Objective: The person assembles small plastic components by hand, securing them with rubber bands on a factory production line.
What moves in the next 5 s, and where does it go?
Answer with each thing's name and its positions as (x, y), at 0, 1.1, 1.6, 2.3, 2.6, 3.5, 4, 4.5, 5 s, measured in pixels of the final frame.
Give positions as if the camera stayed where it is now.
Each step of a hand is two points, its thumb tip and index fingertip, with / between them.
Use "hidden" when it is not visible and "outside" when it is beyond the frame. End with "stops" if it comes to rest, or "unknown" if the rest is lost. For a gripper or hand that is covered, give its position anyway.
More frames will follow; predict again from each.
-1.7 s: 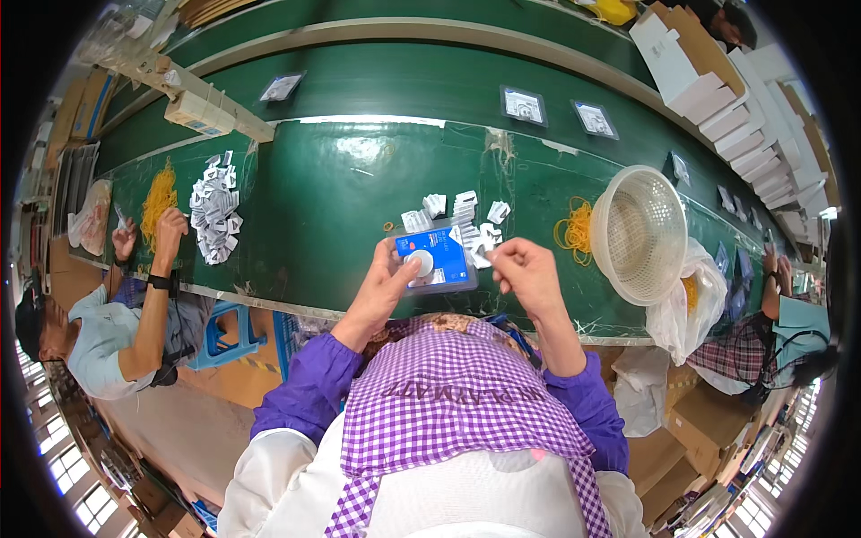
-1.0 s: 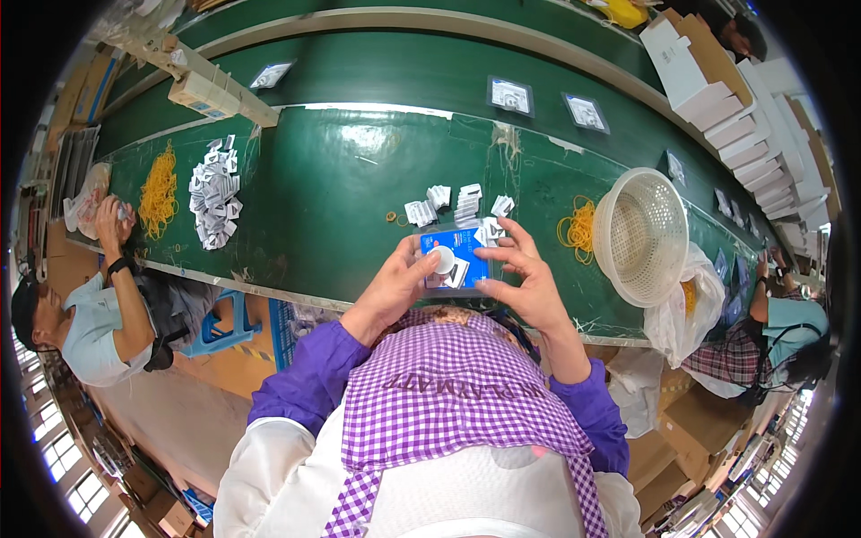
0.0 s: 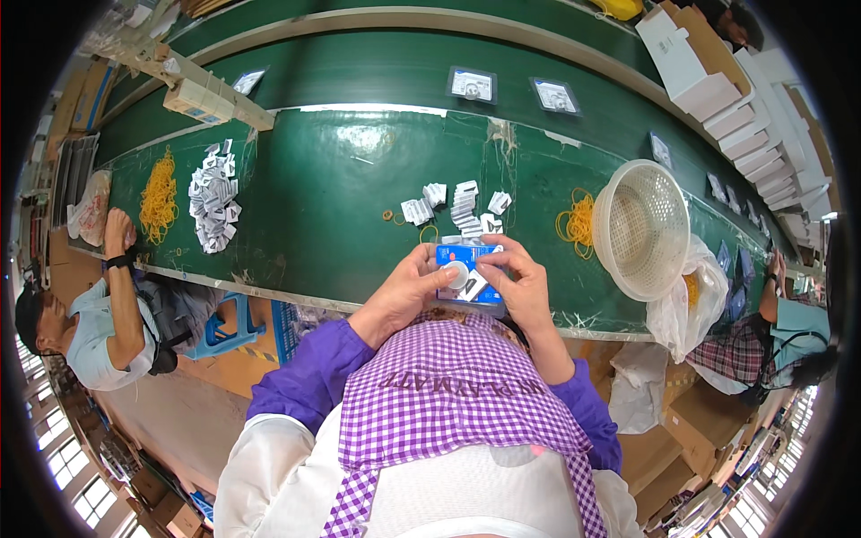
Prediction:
blue blister pack: (470, 272) (463, 265) (456, 261) (389, 259) (421, 266) (423, 211) (435, 198) (464, 259) (380, 260)
small folded white leaflet: (472, 285) (466, 269) (463, 261) (394, 258) (427, 266) (428, 208) (445, 237) (464, 271) hidden
yellow rubber band: hidden hidden hidden (497, 244) (500, 240) (467, 274) (470, 269) (473, 264) hidden
left hand: (456, 267)/(453, 252) (446, 265)/(450, 248) (445, 259)/(440, 242) (380, 259)/(377, 243) (406, 269)/(406, 244) (402, 216)/(409, 205) (424, 198)/(430, 192) (455, 286)/(469, 247) (371, 267)/(376, 236)
right hand: (483, 274)/(483, 261) (472, 292)/(473, 250) (498, 280)/(501, 228) (504, 254)/(511, 252) (505, 243)/(509, 244) (504, 301)/(489, 296) (503, 303)/(471, 210) (495, 228)/(470, 231) (490, 204)/(484, 205)

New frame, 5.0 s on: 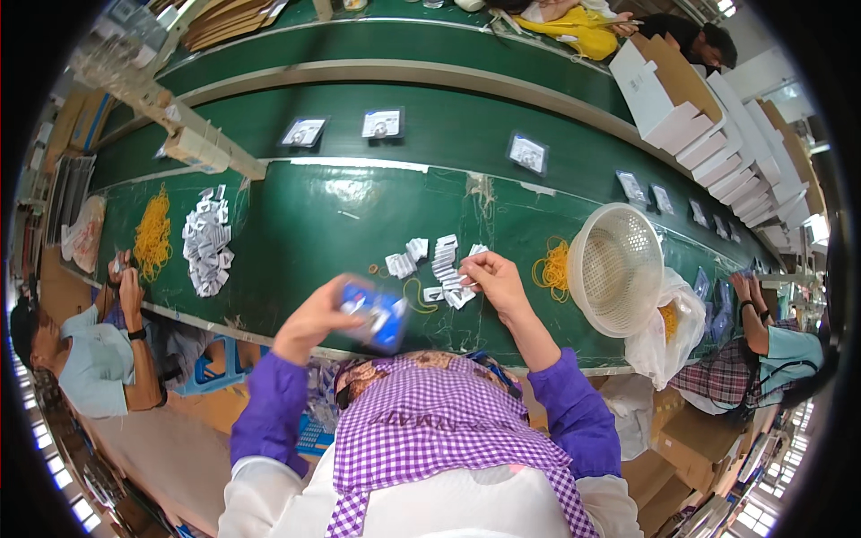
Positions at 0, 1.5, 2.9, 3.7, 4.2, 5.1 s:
blue blister pack: (529, 153) (422, 311) (413, 319) (438, 325) (447, 325) (460, 330)
small folded white leaflet: (467, 280) hidden (481, 364) (462, 326) (456, 339) (458, 336)
left hand: (364, 323)/(369, 292) (411, 323)/(403, 293) (399, 314)/(404, 297) (422, 319)/(428, 300) (433, 319)/(439, 306) (445, 329)/(443, 310)
right hand: (475, 261)/(470, 261) (449, 294)/(448, 285) (484, 365)/(482, 347) (475, 322)/(472, 306) (477, 340)/(473, 310) (467, 344)/(470, 314)

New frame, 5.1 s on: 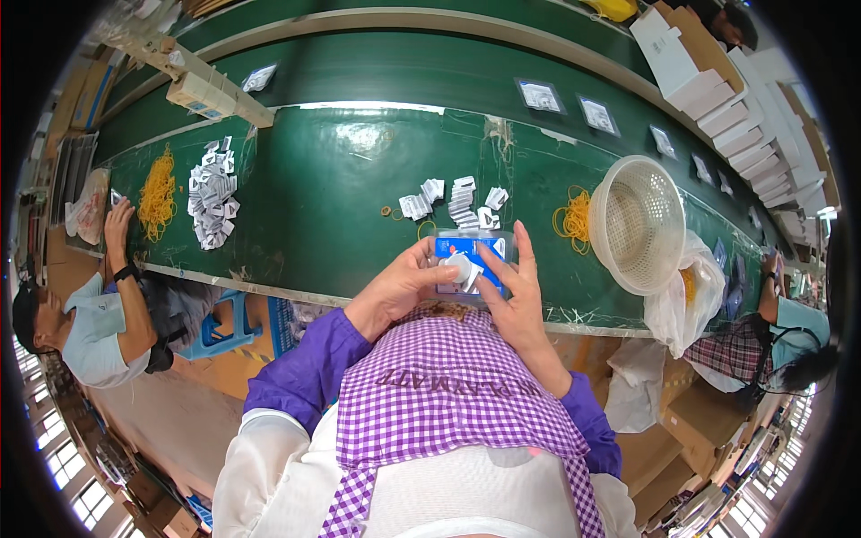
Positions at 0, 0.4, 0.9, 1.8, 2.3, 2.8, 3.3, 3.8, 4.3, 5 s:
blue blister pack: (472, 265) (474, 268) (472, 265) (452, 263) (356, 239) (453, 281) (442, 221) (419, 142) (442, 263) (296, 338)
small folded white leaflet: (470, 274) (475, 279) (471, 272) (458, 268) (359, 242) (450, 288) (448, 228) (422, 147) hidden hidden
yellow rubber band: (426, 230) (426, 230) (426, 230) (426, 230) (434, 239) (452, 242) (478, 246) (491, 205) (452, 255) hidden
left hand: (456, 265)/(454, 248) (459, 268)/(460, 252) (458, 264)/(459, 250) (445, 269)/(440, 245) (342, 245)/(341, 225) (432, 297)/(446, 251) (442, 231)/(435, 208) (394, 155)/(396, 142) (434, 281)/(441, 245) (304, 349)/(302, 323)
right hand: (480, 284)/(483, 250) (482, 285)/(487, 253) (477, 293)/(481, 257) (478, 267)/(475, 253) (453, 258)/(456, 251) (469, 247)/(469, 247) (511, 247)/(518, 191) (561, 232)/(482, 193) (516, 207)/(491, 193) (477, 232)/(475, 228)

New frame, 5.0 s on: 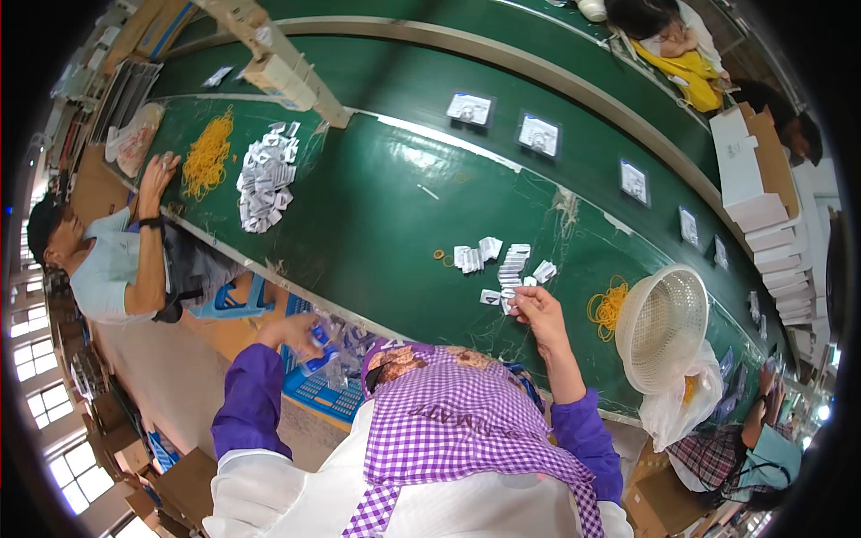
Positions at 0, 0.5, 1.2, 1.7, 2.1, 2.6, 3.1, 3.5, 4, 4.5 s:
blue blister pack: (540, 133) (529, 127) (504, 271) (458, 310) (467, 304) (489, 304) (505, 323) (505, 326) (497, 319) (495, 325)
small folded white leaflet: hidden hidden hidden (549, 274) (549, 277) (537, 312) (516, 326) (511, 323) (506, 315) (505, 322)
left hand: (323, 357)/(327, 330) (504, 155)/(526, 133) (482, 262)/(491, 259) (442, 304)/(440, 292) (447, 295)/(453, 285) (469, 298)/(475, 282) (489, 316)/(493, 303) (489, 320)/(493, 301) (483, 314)/(480, 289) (482, 316)/(484, 293)
right hand: (519, 299)/(518, 293) (531, 307)/(530, 301) (521, 285)/(520, 286) (487, 310)/(487, 307) (557, 284)/(558, 274) (541, 310)/(542, 311) (522, 324)/(526, 310) (515, 331)/(519, 311) (553, 316)/(554, 297) (584, 310)/(587, 313)

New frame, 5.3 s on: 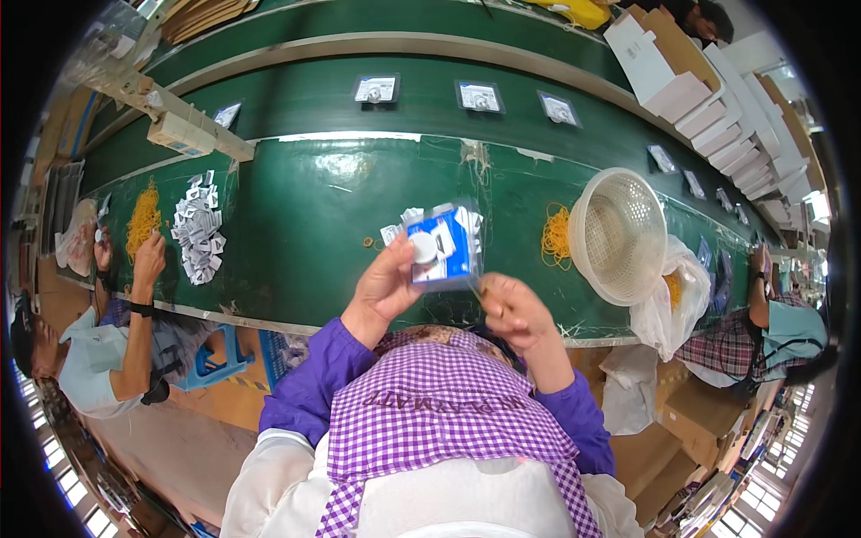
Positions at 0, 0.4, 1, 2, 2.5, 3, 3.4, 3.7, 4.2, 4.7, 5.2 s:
blue blister pack: (441, 247) (453, 254) (452, 230) (399, 223) hidden hidden hidden hidden hidden hidden hidden
blue blister pack: (479, 97) (479, 97) (479, 97) (479, 97) (479, 97) (378, 65) (404, 178) (395, 234) (388, 273) (383, 269) (396, 256)
small folded white leaflet: (444, 242) (463, 251) (460, 232) hidden hidden hidden hidden hidden hidden hidden hidden
small folded white leaflet: hidden hidden hidden hidden hidden hidden hidden hidden (471, 220) (480, 230) (451, 244)
yellow rubber band: (475, 289) (495, 274) (461, 233) hidden hidden hidden hidden hidden hidden hidden hidden
left hand: (414, 248)/(428, 223) (455, 259)/(443, 228) (427, 245)/(426, 202) (408, 252)/(405, 239) (384, 224)/(383, 216) (386, 106)/(388, 97) (393, 203)/(402, 202) (396, 248)/(385, 238) (376, 270)/(387, 262) (368, 269)/(379, 259) (382, 258)/(389, 246)
right hand: (498, 286)/(489, 291) (502, 264)/(508, 202) (538, 238)/(472, 216) (393, 233)/(391, 228) (369, 210)/(363, 200) (445, 235)/(442, 229) (437, 212)/(440, 214) (423, 253)/(426, 255) (444, 263)/(430, 274) (489, 231)/(481, 222) (461, 252)/(457, 241)

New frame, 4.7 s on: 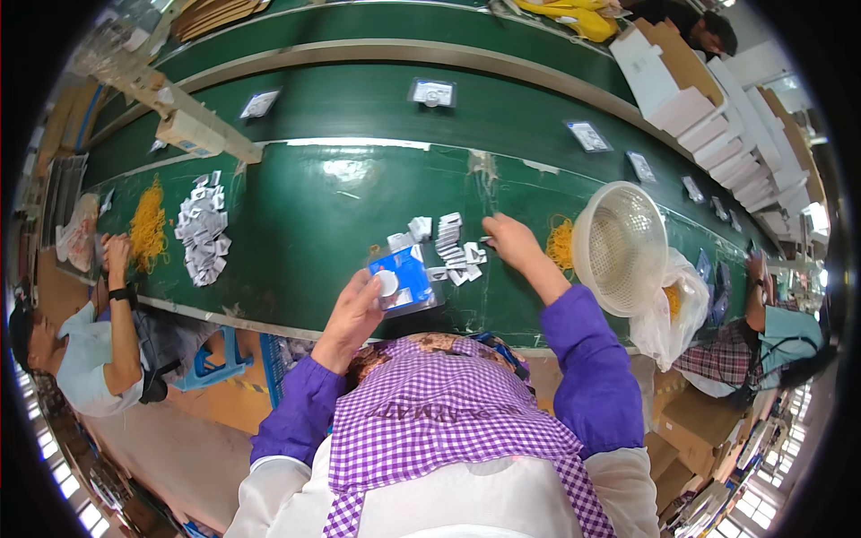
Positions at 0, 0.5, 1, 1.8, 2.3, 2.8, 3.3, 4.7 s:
blue blister pack: (402, 281) (414, 269) (434, 276) (439, 293) (305, 288) (400, 312) (430, 287) (434, 276)
small folded white leaflet: (487, 239) (462, 254) (450, 274) (446, 292) (306, 286) (402, 313) (439, 288) (433, 284)
yellow rubber band: (377, 256) (377, 256) (377, 256) (377, 256) (377, 266) hidden hidden (439, 271)
left hand: (377, 277)/(388, 266) (391, 266)/(398, 254) (412, 273)/(417, 257) (427, 288)/(425, 273) (288, 296)/(289, 281) (375, 313)/(388, 278) (402, 287)/(414, 265) (427, 292)/(429, 252)
right hand: (495, 241)/(488, 231) (470, 263)/(466, 252) (462, 275)/(462, 258) (483, 272)/(474, 255) (397, 281)/(394, 277) (405, 267)/(408, 268) (450, 259)/(443, 257) (451, 253)/(441, 250)

